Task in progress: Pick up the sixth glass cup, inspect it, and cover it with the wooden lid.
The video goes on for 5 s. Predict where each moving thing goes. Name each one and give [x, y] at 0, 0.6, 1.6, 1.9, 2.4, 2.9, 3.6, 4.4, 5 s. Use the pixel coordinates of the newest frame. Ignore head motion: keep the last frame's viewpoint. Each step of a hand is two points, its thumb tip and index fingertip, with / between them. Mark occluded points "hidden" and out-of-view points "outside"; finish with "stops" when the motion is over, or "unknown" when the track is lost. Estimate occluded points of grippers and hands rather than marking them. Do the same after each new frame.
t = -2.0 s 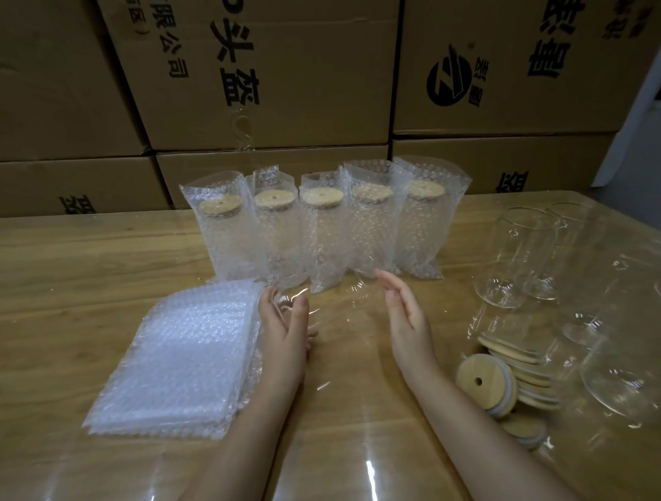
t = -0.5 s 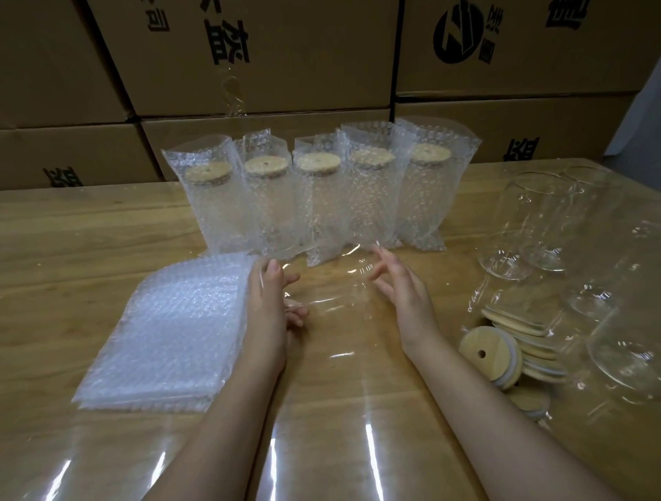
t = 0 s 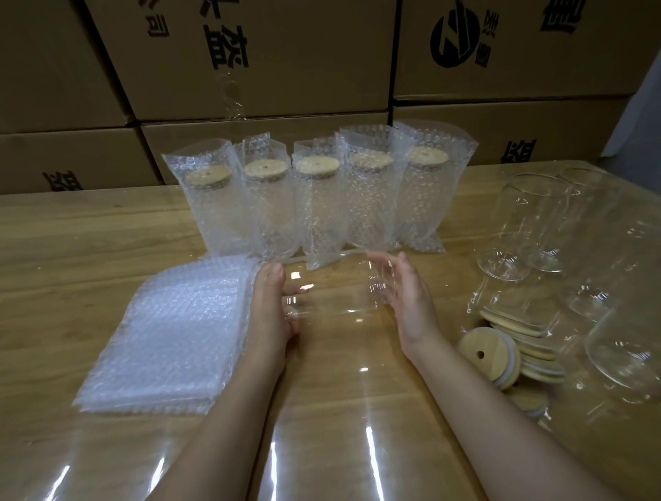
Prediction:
clear glass cup: [335, 285] [316, 270] [329, 288] [330, 286] [337, 283] [348, 279] [342, 276] [370, 288] [337, 268]
left hand: [281, 264]/[296, 260] [275, 262]/[275, 253] [279, 268]/[292, 256] [272, 268]/[283, 251] [280, 264]/[288, 255] [294, 264]/[308, 262] [291, 268]/[299, 263] [379, 334]/[361, 266] [327, 282]/[325, 239]
right hand: [395, 254]/[364, 255] [359, 273]/[367, 245] [379, 263]/[366, 249] [373, 265]/[362, 252] [353, 284]/[373, 253] [376, 266]/[386, 248] [355, 277]/[383, 245] [412, 244]/[395, 236] [343, 273]/[369, 239]

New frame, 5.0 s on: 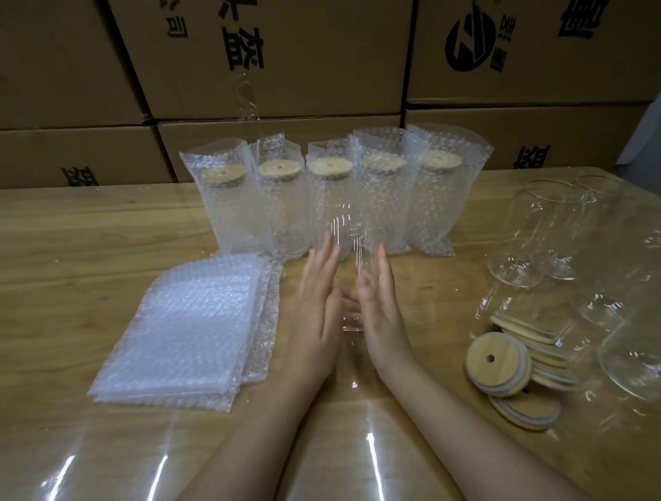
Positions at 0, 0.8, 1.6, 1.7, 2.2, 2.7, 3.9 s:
clear glass cup: [349, 269] [331, 278] [350, 292] [350, 291] [339, 290] [341, 294] [340, 273]
left hand: [339, 282]/[338, 240] [317, 258]/[316, 242] [357, 279]/[362, 240] [375, 293]/[375, 246] [355, 283]/[323, 234] [345, 284]/[322, 240] [369, 301]/[308, 240]
right hand: [355, 273]/[381, 241] [338, 298]/[319, 272] [362, 269]/[360, 242] [366, 264]/[344, 248] [356, 278]/[351, 247] [353, 277]/[360, 240] [368, 273]/[359, 256]

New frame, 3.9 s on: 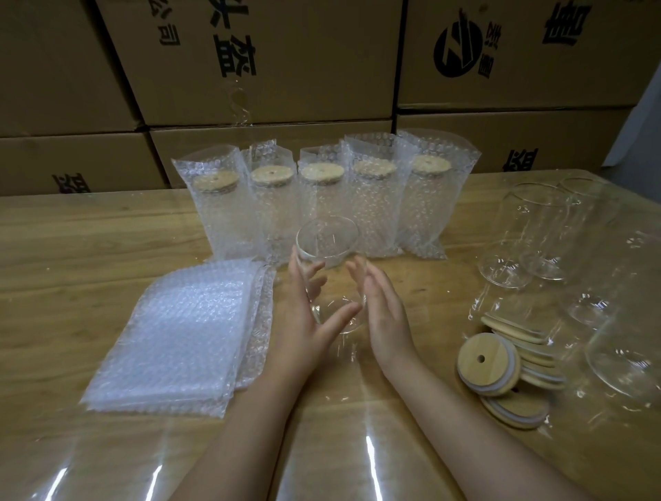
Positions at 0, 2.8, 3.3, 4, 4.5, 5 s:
round wooden lid with hole: [487, 363] hidden hidden [337, 227] [340, 229] [333, 228]

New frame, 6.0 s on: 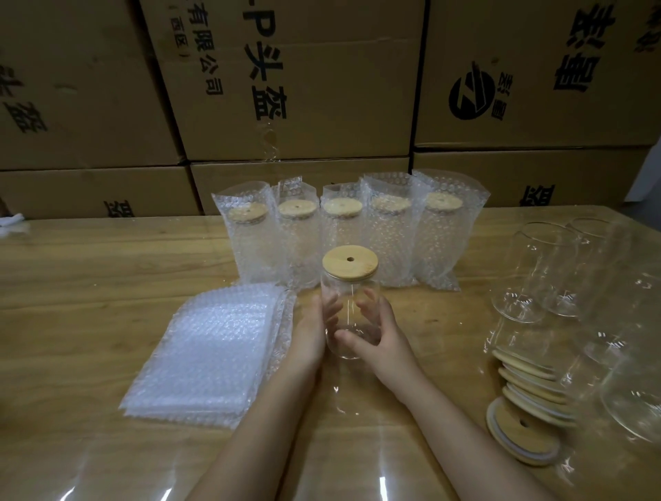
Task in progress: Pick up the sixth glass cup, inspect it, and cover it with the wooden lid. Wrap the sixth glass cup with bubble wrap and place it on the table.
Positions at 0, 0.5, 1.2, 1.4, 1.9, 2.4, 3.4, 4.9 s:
bubble wrap bag: [211, 354] [206, 350] [268, 253] [262, 249] [325, 233] [325, 265] [299, 279] hidden
left hand: [320, 292]/[347, 297] [249, 327]/[244, 331] [264, 237]/[276, 216] [270, 239]/[286, 228] [255, 207]/[264, 183] [336, 220]/[348, 237] [262, 232]/[266, 243] unknown
right hand: [334, 336]/[359, 288] [337, 335]/[362, 290] [375, 279]/[379, 251] [315, 305]/[342, 223] [344, 244]/[332, 251] [348, 245]/[342, 269] [348, 256]/[369, 286] unknown

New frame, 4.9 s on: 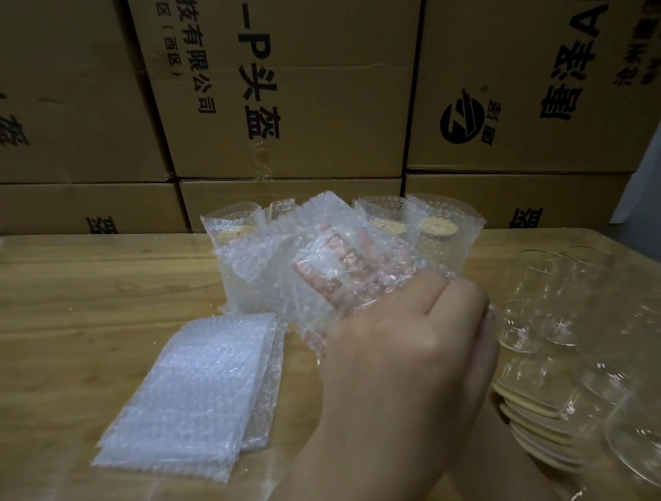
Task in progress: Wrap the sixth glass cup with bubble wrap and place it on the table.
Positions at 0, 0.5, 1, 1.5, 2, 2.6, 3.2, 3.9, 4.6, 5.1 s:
clear glass cup: [347, 351] [347, 351] [347, 351] [347, 351] [349, 345] [431, 195] [380, 255] [370, 321] [340, 356] [339, 356]
round wooden lid with hole: [345, 292] [345, 292] [345, 292] [345, 292] [348, 293] [543, 183] [447, 212] [381, 259] [345, 301] [339, 303]
bubble wrap bag: hidden hidden [349, 300] [295, 317] [295, 319] [298, 316] [311, 309] [351, 340] [337, 346] [343, 343]

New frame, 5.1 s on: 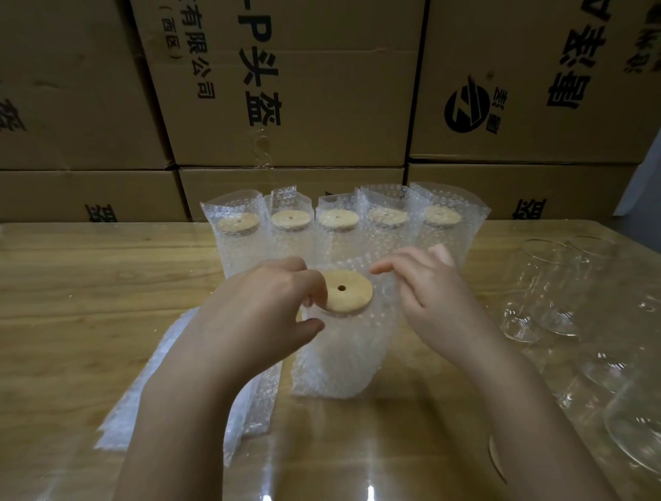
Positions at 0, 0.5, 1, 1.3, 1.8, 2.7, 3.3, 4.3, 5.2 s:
clear glass cup: [343, 341] [341, 336] [347, 344] [353, 344] [359, 352] [365, 345] [361, 336] [361, 341] [358, 334]
round wooden lid with hole: [342, 290] [340, 285] [343, 283] [350, 288] [361, 294] [369, 290] [365, 281] [363, 285] [358, 279]
bubble wrap bag: [345, 331] [345, 322] [350, 324] [358, 322] [356, 334] [361, 322] [360, 315] [359, 320] [357, 320]
left hand: [332, 314]/[335, 295] [303, 290]/[300, 291] [295, 264]/[296, 267] [315, 275]/[315, 277] [320, 287]/[322, 289] [320, 277]/[313, 273] [305, 260]/[304, 260] [309, 264]/[295, 237] [375, 336]/[365, 287]
right hand: [394, 272]/[365, 268] [407, 271]/[401, 273] [416, 260]/[411, 263] [415, 255]/[395, 253] [345, 316]/[358, 296] [420, 273]/[417, 280] [426, 258]/[423, 262] [412, 261]/[418, 258] [377, 320]/[371, 281]

